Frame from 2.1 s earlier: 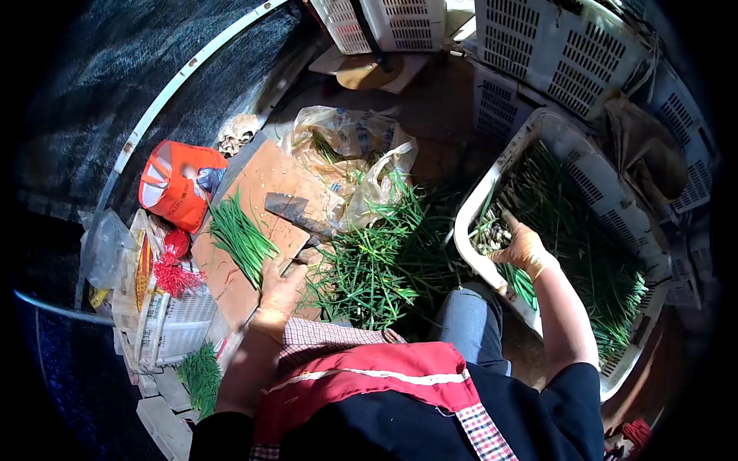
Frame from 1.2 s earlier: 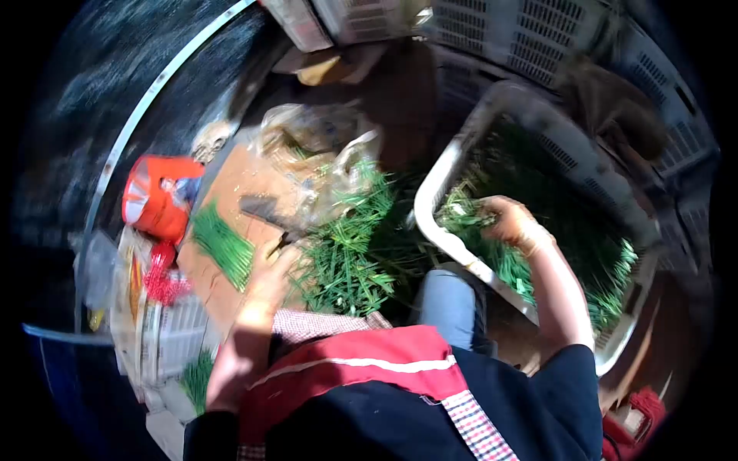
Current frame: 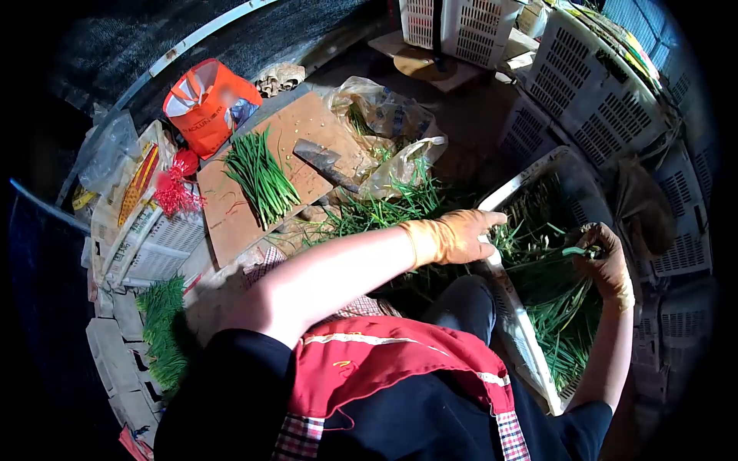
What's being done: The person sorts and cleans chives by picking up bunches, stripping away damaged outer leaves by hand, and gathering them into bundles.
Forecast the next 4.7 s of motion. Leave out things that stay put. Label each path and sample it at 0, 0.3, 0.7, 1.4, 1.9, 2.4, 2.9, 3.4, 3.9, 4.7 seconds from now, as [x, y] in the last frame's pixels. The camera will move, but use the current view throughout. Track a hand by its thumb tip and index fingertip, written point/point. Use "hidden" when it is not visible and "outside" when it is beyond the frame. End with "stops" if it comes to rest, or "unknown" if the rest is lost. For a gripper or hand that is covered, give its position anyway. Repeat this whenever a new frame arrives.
bunch of green chives: [556, 274] [559, 275] [567, 266] [579, 299] [590, 238] [566, 197] [421, 223] [419, 191] [414, 173] [324, 243]
left hand: [490, 252]/[502, 220] [496, 263]/[521, 254] [542, 247]/[551, 243] [556, 222]/[559, 248] [549, 193]/[546, 186] [537, 242]/[579, 196] [409, 235]/[438, 226] [462, 161]/[450, 152] [398, 260]/[410, 248] [300, 304]/[325, 279]
right hand: [575, 262]/[584, 248] [574, 285]/[582, 269] [587, 278]/[592, 265] [530, 273]/[537, 239] [603, 243]/[612, 230] [591, 145]/[585, 107] [483, 136]/[453, 135] [404, 195]/[401, 178] [399, 173]/[408, 159] [406, 233]/[390, 248]

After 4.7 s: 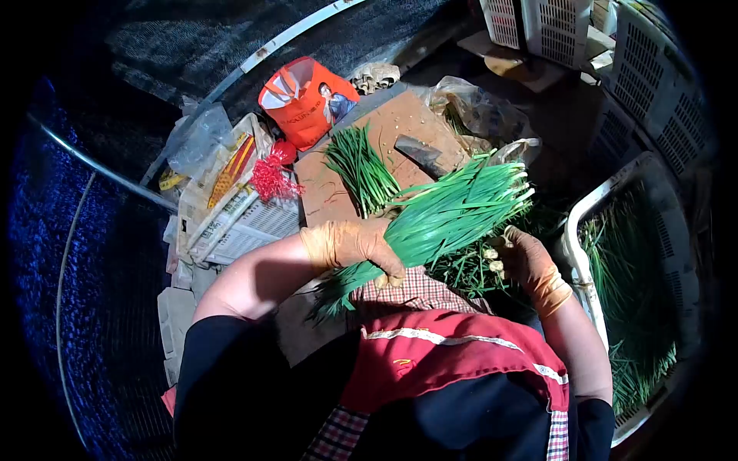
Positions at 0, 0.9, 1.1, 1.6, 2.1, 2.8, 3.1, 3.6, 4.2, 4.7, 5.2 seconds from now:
bunch of green chives: [432, 225] [430, 203] [408, 185] [421, 190] [397, 176] [403, 215] [403, 214] [391, 203] [371, 174] [368, 171] [381, 187]
left hand: [402, 282]/[427, 262] [371, 264]/[395, 244] [350, 247]/[390, 219] [357, 265]/[387, 237] [341, 237]/[367, 210] [352, 230]/[370, 206] [348, 221]/[360, 203] [333, 203]/[346, 186] [301, 173]/[331, 142] [300, 158]/[331, 132] [319, 166]/[332, 139]
right hand: [505, 227]/[488, 242] [561, 203]/[552, 193] [615, 203]/[608, 193] [520, 179]/[508, 182] [537, 210]/[548, 173] [509, 234]/[507, 204] [530, 249]/[524, 239] [528, 260]/[530, 211] [572, 237]/[574, 227] [489, 198]/[481, 184] [503, 208]/[498, 191]

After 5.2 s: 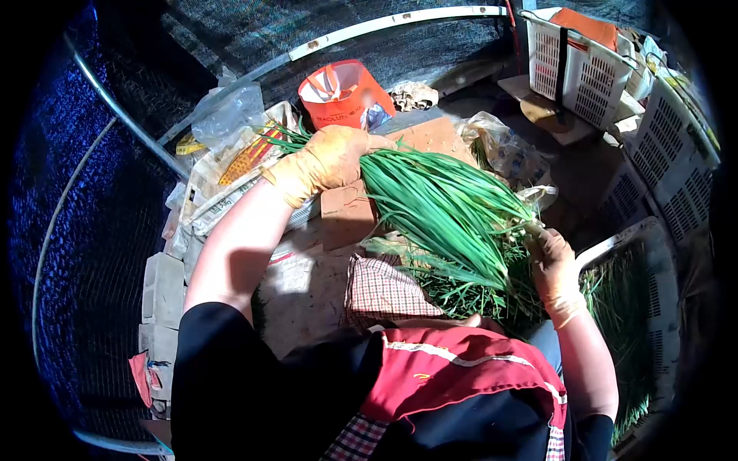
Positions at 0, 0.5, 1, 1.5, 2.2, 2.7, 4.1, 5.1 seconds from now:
bunch of green chives: [429, 202] [433, 208] [437, 211] [443, 203] [397, 286] [423, 292] [404, 291] [409, 296]
left hand: [376, 168]/[393, 146] [392, 174]/[417, 152] [391, 174]/[405, 154] [392, 171]/[404, 151] [343, 292]/[352, 277] [371, 307]/[381, 293] [352, 320]/[354, 309] [352, 319]/[360, 303]
right hand: [528, 243]/[526, 227] [502, 231]/[507, 209] [549, 222]/[545, 212] [536, 242]/[527, 219] [465, 268]/[466, 257] [487, 261]/[484, 255] [482, 263]/[479, 257] [463, 270]/[455, 258]

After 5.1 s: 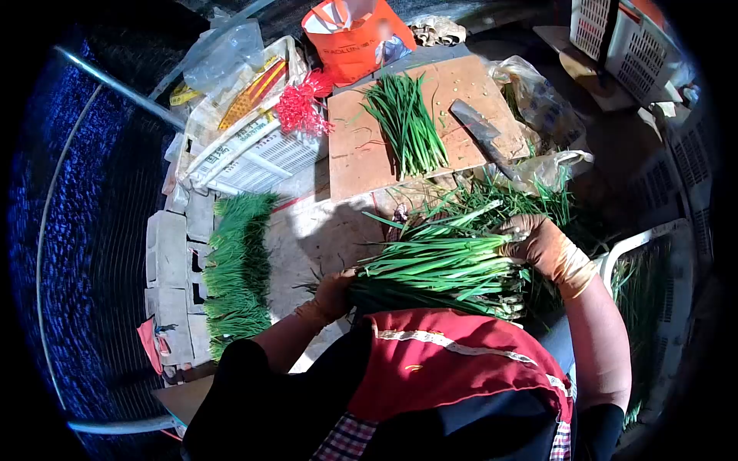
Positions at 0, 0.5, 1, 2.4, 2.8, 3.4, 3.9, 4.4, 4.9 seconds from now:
bunch of green chives: [429, 267] [429, 267] [441, 258] [440, 260] [445, 254] [434, 271] [467, 262] [474, 279] [462, 279]
black mobile phone: hidden hidden hidden hidden hidden hidden [665, 388] [665, 388] [621, 450]
single long chive stalk: hidden hidden hidden hidden hidden [560, 193] [520, 227] hidden hidden
left hand: [362, 291]/[371, 273] [364, 291]/[374, 275] [373, 286]/[380, 270] [368, 291]/[374, 274] [370, 285]/[379, 269] [395, 233]/[457, 203] [456, 237]/[484, 224] [420, 236]/[446, 228] [399, 250]/[429, 234]
right hand: [500, 253]/[491, 236] [498, 247]/[493, 230] [627, 226]/[627, 224] [559, 285]/[559, 285] [569, 282]/[570, 282] [573, 271]/[578, 244] [532, 277]/[529, 267] [562, 305]/[604, 269] [600, 437]/[629, 406]

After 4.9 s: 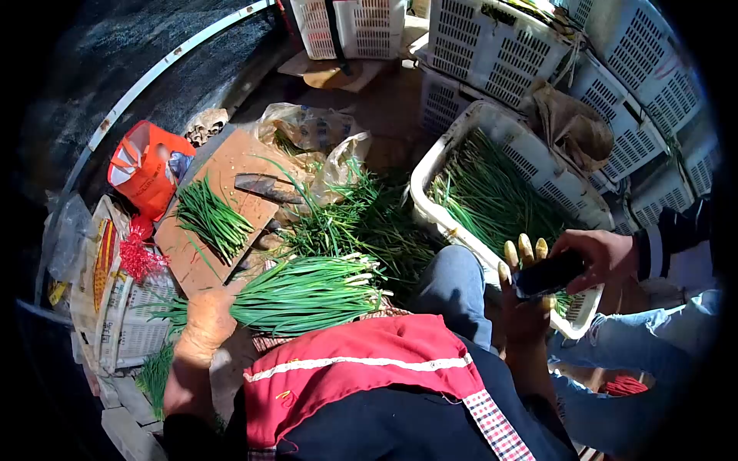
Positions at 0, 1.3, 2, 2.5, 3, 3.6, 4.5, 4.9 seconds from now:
bunch of green chives: [294, 295] [265, 268] [258, 261] [260, 274] [247, 308] [246, 328] [248, 313] [272, 320]
black mobile phone: [549, 274] [248, 149] [216, 146] [202, 145] stops
left hand: [236, 307]/[246, 282] [250, 286]/[248, 272] [254, 279]/[256, 274] [244, 288]/[244, 268] [226, 325]/[225, 287] [226, 361]/[206, 328] [233, 358]/[218, 335] [249, 356]/[235, 337]
right hand: [529, 289]/[530, 247] [226, 166]/[237, 175] [198, 165]/[213, 157] [319, 173]/[324, 178] [282, 271]/[264, 253] [269, 206]/[269, 212] [261, 244]/[265, 248] [290, 250]/[289, 252]

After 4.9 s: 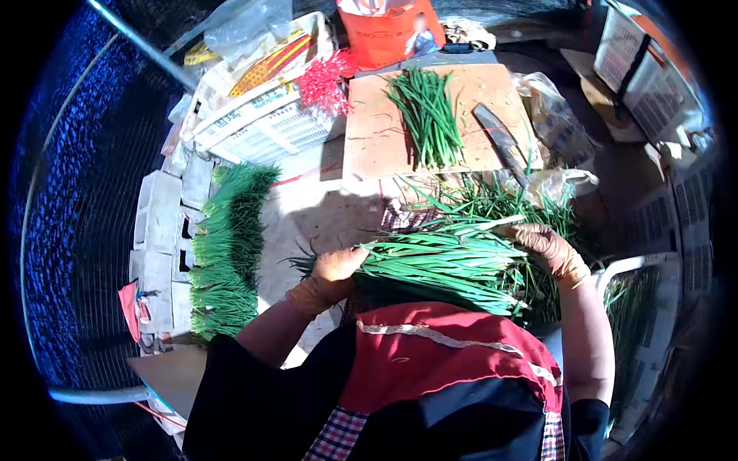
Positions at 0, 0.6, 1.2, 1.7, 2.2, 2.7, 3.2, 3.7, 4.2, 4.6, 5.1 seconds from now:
bunch of green chives: [429, 265] [416, 273] [415, 272] [428, 268] [442, 266] [439, 262] [496, 215] [479, 256] [435, 257] stops
left hand: [374, 272]/[379, 245] [374, 275]/[381, 252] [362, 265]/[375, 218] [369, 268]/[377, 223] [384, 272]/[383, 232] [382, 277]/[384, 243] [453, 152]/[458, 147] [386, 277]/[390, 272] [366, 317]/[380, 301] [371, 320]/[385, 303] [372, 322]/[385, 304]
right hand: [515, 237]/[506, 233] [483, 264]/[498, 241] [571, 248]/[573, 239] [505, 264]/[505, 240] [579, 243]/[576, 245] [519, 312]/[520, 290] [579, 257]/[574, 256] [556, 288]/[563, 259] [593, 252]/[591, 253] [532, 293]/[530, 282] [543, 283]/[549, 266]

